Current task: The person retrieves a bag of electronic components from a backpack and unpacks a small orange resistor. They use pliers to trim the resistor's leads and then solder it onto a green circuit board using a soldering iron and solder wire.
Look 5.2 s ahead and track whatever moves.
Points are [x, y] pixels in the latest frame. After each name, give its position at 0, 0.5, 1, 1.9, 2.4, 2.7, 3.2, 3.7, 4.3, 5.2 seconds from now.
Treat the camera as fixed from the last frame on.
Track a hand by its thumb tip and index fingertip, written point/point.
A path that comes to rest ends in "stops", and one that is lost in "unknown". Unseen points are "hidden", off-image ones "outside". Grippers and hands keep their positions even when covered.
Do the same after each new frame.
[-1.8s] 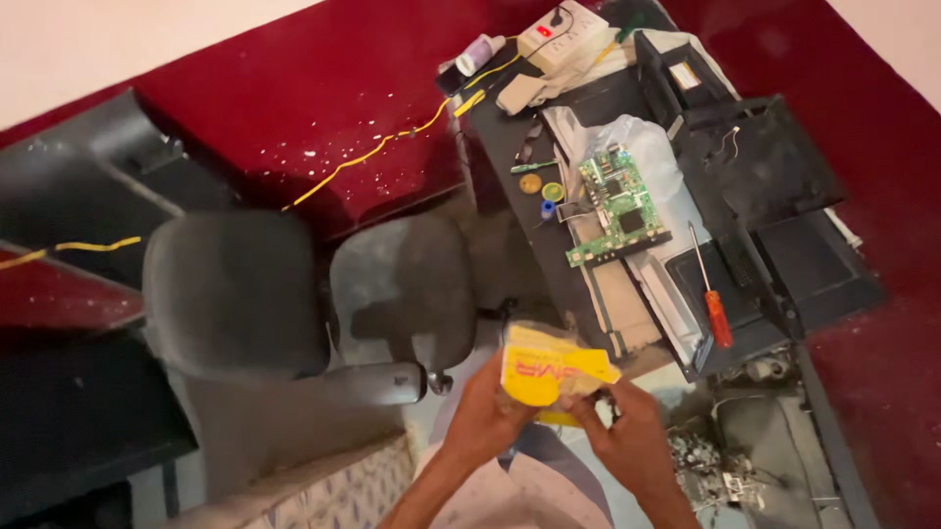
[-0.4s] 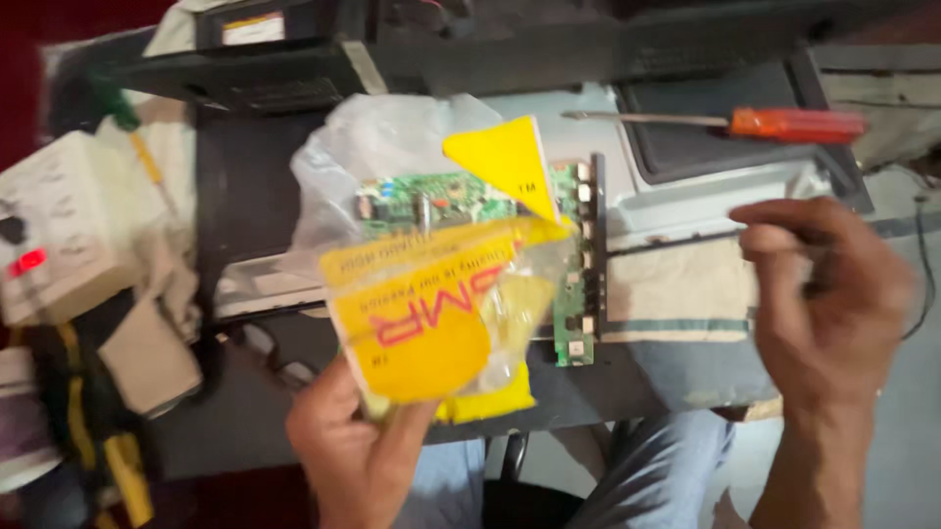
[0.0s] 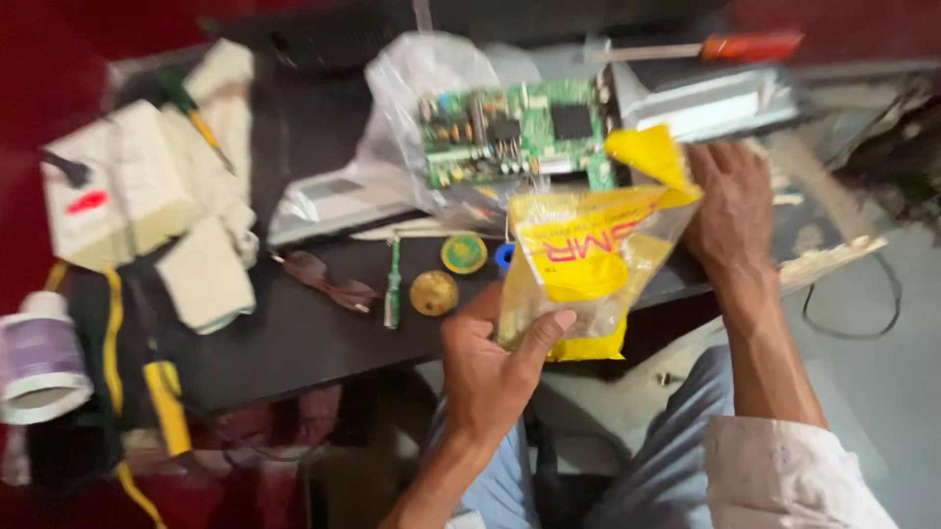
yellow plastic packet: [585, 264] [628, 256] [649, 203] [673, 262] [769, 342] [810, 370] [778, 377] [735, 365] [675, 300] [398, 122]
small translucent bag of components: hidden hidden hidden [648, 276] [765, 356] [773, 383] [733, 386] [689, 366] [669, 320] [785, 187]
left hand: [567, 312]/[556, 288] [603, 305]/[583, 285] [611, 314]/[589, 275] [622, 315]/[592, 263] [725, 399]/[710, 362] [731, 412]/[719, 374] [703, 410]/[692, 368] [635, 375]/[637, 351] [560, 346]/[598, 336] [314, 218]/[351, 196]
right hand: [663, 184]/[677, 166] [681, 223]/[695, 203] [772, 77]/[766, 76] [757, 264]/[730, 210] [813, 348]/[793, 305] [791, 345]/[764, 334] [734, 409]/[714, 357] [701, 379]/[678, 328] [776, 291]/[755, 243] [783, 129]/[731, 122]

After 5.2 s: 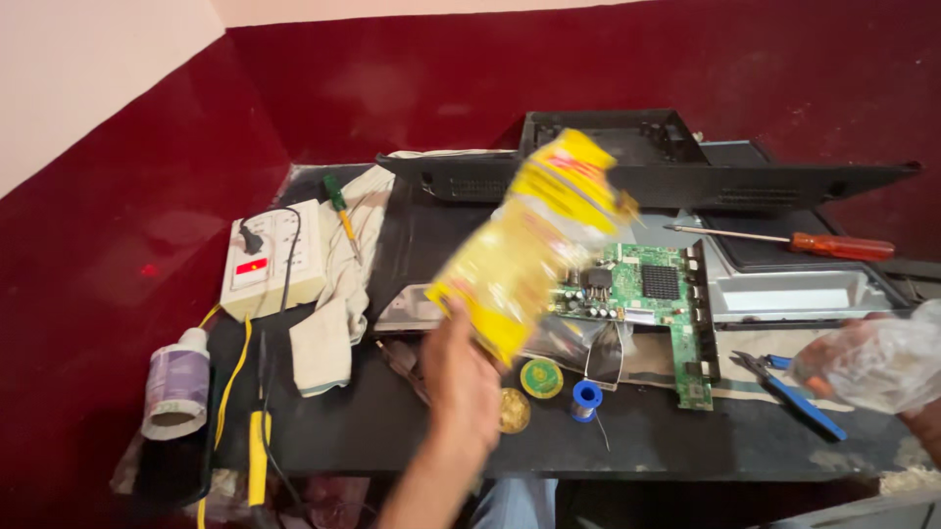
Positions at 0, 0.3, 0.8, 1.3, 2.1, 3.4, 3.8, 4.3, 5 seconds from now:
yellow plastic packet: [526, 242] [470, 225] [463, 219] [457, 289] stops
small translucent bag of components: [875, 363] [846, 363] [781, 382] [742, 378] [725, 394] [750, 463] [742, 447] [744, 449] [714, 489]
taped pair of blue capacitors: hidden hidden hidden hidden hidden hidden hidden [874, 437] [819, 458]
left hand: [453, 302]/[479, 290] [423, 230]/[427, 228] [407, 218]/[364, 208] [508, 312]/[465, 254] [667, 410]/[679, 403] [709, 466]/[689, 421] [667, 436]/[681, 419] [651, 440]/[669, 416] [631, 469]/[645, 433]
right hand: [870, 309]/[818, 293] [899, 342]/[833, 320] [865, 357]/[793, 332] [823, 357]/[759, 331] [786, 400]/[778, 390] [757, 504]/[745, 466] [794, 466]/[783, 432] [912, 438]/[849, 421] [780, 461]/[784, 439]

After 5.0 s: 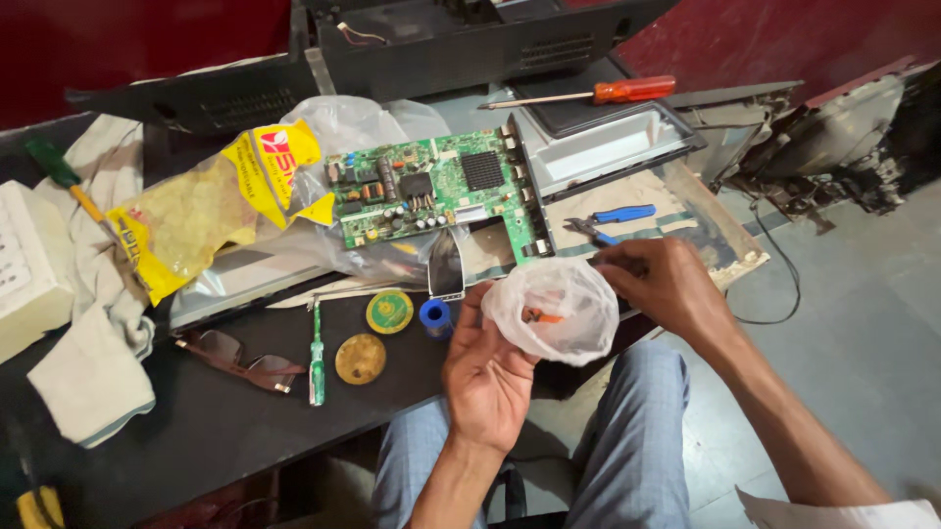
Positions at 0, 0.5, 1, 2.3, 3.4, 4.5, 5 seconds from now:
small translucent bag of components: [553, 310] [550, 328] [540, 307] [532, 305] [530, 327] [541, 330] [542, 335]
taped pair of blue capacitors: [619, 260] [599, 281] stops
left hand: [486, 321]/[493, 286] [494, 316]/[498, 280] [501, 316]/[505, 278] [468, 324]/[475, 286] [483, 322]/[491, 284] [517, 352]/[507, 283] [516, 335]/[519, 292]
right hand: [604, 271]/[606, 254] [600, 329]/[582, 319] [563, 323]/[564, 317] [612, 287]/[612, 282] [573, 348]/[546, 339] [562, 350]/[547, 329] [572, 335]/[560, 324]

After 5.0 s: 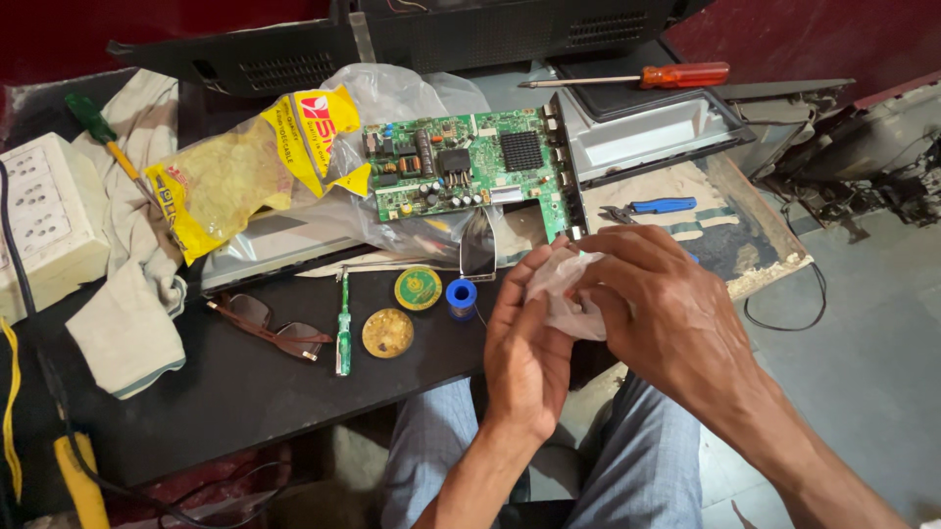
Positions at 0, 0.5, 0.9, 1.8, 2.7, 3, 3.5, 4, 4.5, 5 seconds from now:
small translucent bag of components: [566, 291] [569, 307] [564, 314] [569, 322] [566, 338] [566, 363] [286, 356] [194, 391] [194, 432] [194, 432]
small orange component with wire leads: hidden hidden hidden hidden [603, 321] [634, 293] [638, 286] [629, 292] [583, 357] [579, 339]
left hand: [540, 290]/[546, 250] [524, 298]/[543, 250] [524, 310]/[539, 257] [517, 314]/[534, 257] [508, 320]/[528, 272] [510, 331]/[539, 301] [290, 339]/[272, 304] [264, 383]/[141, 339] [590, 380]/[575, 349] [582, 353]/[576, 330]
right hand: [596, 291]/[585, 280] [609, 299]/[593, 293] [592, 333]/[580, 312] [598, 355]/[592, 326] [633, 302]/[627, 295] [679, 276]/[661, 279] [666, 260]/[653, 264] [651, 273]/[645, 272] [616, 336]/[605, 339] [684, 266]/[692, 212]

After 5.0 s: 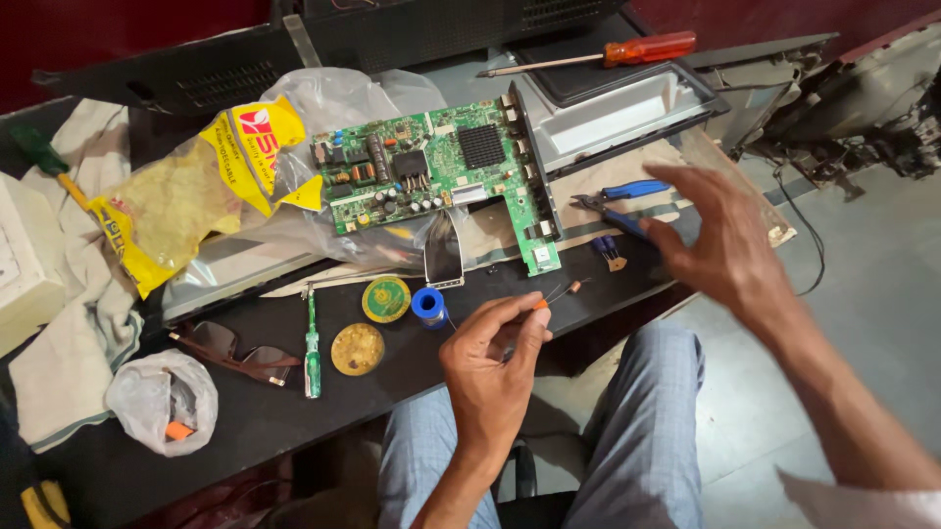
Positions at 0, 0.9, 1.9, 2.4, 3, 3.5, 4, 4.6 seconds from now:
small orange component with wire leads: [541, 304] [528, 300] [535, 309] [537, 314] [532, 319] [530, 321] [521, 325] [512, 320]
blue-handled cutting pliers: [617, 206] [649, 265] [566, 391] [581, 365] [580, 370] [577, 368] [565, 371] [556, 369]
left hand: [544, 317]/[538, 296] [530, 306]/[534, 290] [540, 314]/[545, 303] [538, 317]/[545, 303] [530, 322]/[540, 308] [529, 325]/[539, 310] [521, 329]/[527, 316] [509, 325]/[512, 311]
right hand: [644, 228]/[650, 175] [703, 264]/[624, 258] [563, 436]/[570, 365] [597, 399]/[558, 358] [590, 405]/[555, 360] [584, 401]/[554, 361] [567, 400]/[544, 370] [554, 399]/[530, 382]

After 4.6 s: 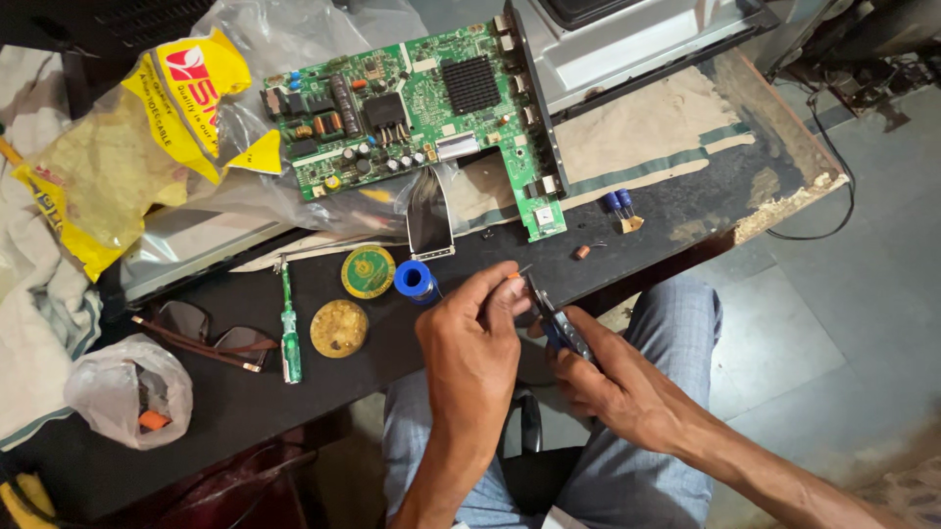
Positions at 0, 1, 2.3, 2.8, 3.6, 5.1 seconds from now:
small orange component with wire leads: [512, 276] [513, 282] [506, 277] [502, 276] [501, 275] [491, 271]
blue-handled cutting pliers: [559, 326] [554, 328] [548, 317] [544, 317] [544, 316] [540, 310]
left hand: [509, 282]/[512, 267] [508, 281]/[518, 271] [518, 279]/[528, 256] [515, 275]/[530, 257] [513, 275]/[525, 256] [509, 270]/[523, 254]

